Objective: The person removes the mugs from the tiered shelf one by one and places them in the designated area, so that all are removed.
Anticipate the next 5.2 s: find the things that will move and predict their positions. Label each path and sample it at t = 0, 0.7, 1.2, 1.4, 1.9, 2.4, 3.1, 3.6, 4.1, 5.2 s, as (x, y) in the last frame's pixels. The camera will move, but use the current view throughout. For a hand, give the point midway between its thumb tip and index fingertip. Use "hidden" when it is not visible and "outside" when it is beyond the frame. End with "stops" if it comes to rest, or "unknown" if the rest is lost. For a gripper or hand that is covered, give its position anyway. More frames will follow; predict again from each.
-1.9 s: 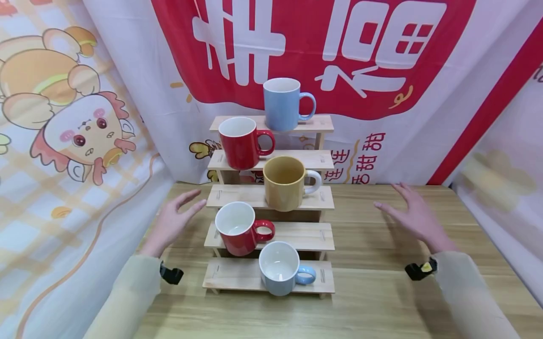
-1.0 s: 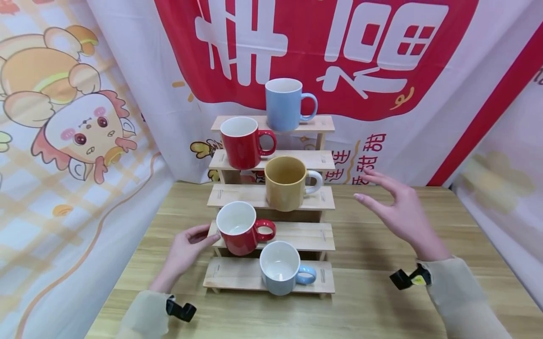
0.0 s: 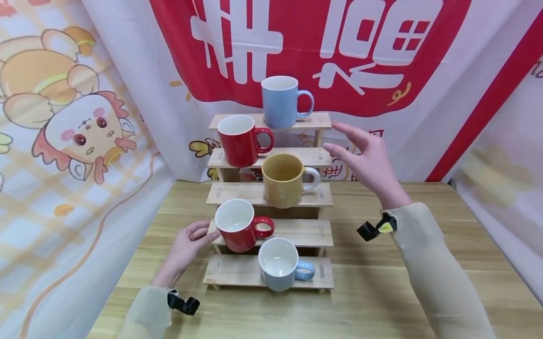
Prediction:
tall light blue mug: (280, 102) (280, 102) (280, 102) (281, 102) (280, 102) (280, 101) (279, 103) (311, 95) (377, 103) (354, 185)
right hand: (325, 134) (318, 102) (302, 93) (298, 92) (300, 94) (300, 94) (296, 98) (330, 90) (400, 103) (365, 186)

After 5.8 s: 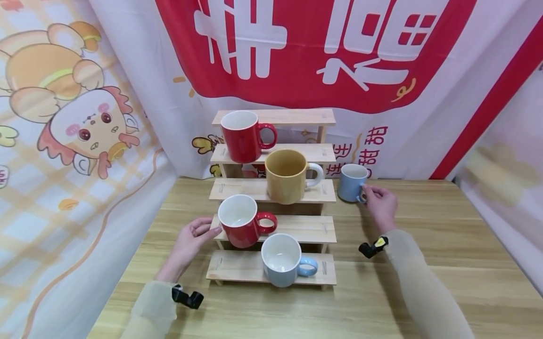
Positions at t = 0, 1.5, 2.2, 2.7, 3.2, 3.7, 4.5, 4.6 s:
red mug with white inside: (242, 137) (242, 137) (242, 137) (242, 137) (241, 136) (243, 136) (275, 93) (286, 89)
right hand: (360, 186) (352, 154) (279, 128) (258, 129) (257, 127) (258, 128) (295, 89) (307, 84)

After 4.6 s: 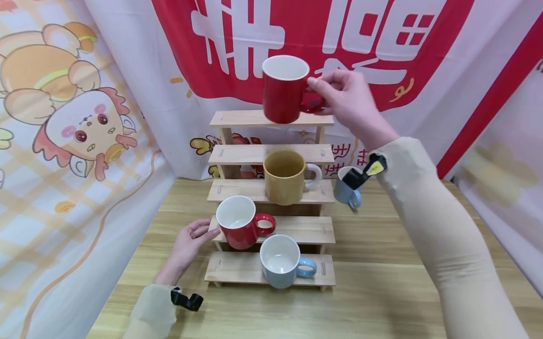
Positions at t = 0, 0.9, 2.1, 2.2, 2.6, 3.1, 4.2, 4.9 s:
red mug with white inside: (284, 89) (390, 113) (393, 183) (390, 183) (381, 185) (378, 186) (376, 187) (371, 187)
right hand: (304, 85) (417, 111) (408, 189) (403, 189) (392, 189) (388, 189) (391, 182) (343, 155)

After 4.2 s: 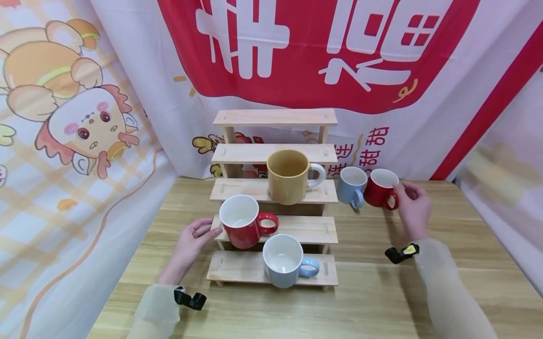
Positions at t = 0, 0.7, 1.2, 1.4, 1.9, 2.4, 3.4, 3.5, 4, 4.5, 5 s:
yellow mug with white handle: (288, 177) (288, 177) (288, 177) (288, 177) (287, 176) (287, 177) (290, 176) (291, 176) (295, 175) (328, 179) (386, 176)
right hand: (393, 182) (348, 155) (320, 161) (315, 164) (307, 166) (307, 167) (309, 169) (310, 169) (315, 173) (350, 177) (409, 181)

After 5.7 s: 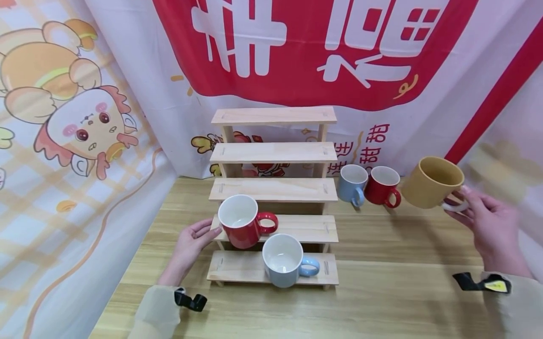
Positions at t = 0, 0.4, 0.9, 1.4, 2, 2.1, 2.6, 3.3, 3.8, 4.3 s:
yellow mug with white handle: (432, 183) (428, 188) (420, 189) (415, 187) stops
right hand: (453, 189) (449, 194) (432, 194) (423, 191) (422, 192) (421, 193) (421, 192) (436, 170) (403, 142) (321, 171)

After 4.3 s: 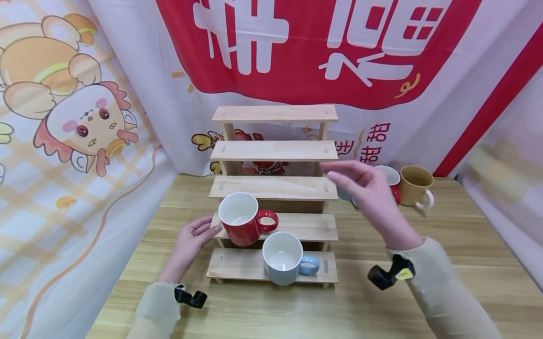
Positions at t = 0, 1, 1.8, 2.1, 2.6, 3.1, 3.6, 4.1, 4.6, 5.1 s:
red mug with white inside: (239, 219) (240, 219) (240, 219) (240, 219) (243, 213) (258, 201) (303, 191) (366, 186) (427, 182) (468, 181)
right hand: (322, 170) (258, 212) (259, 214) (260, 215) (263, 211) (280, 200) (326, 194) (390, 195) (449, 196) (486, 195)

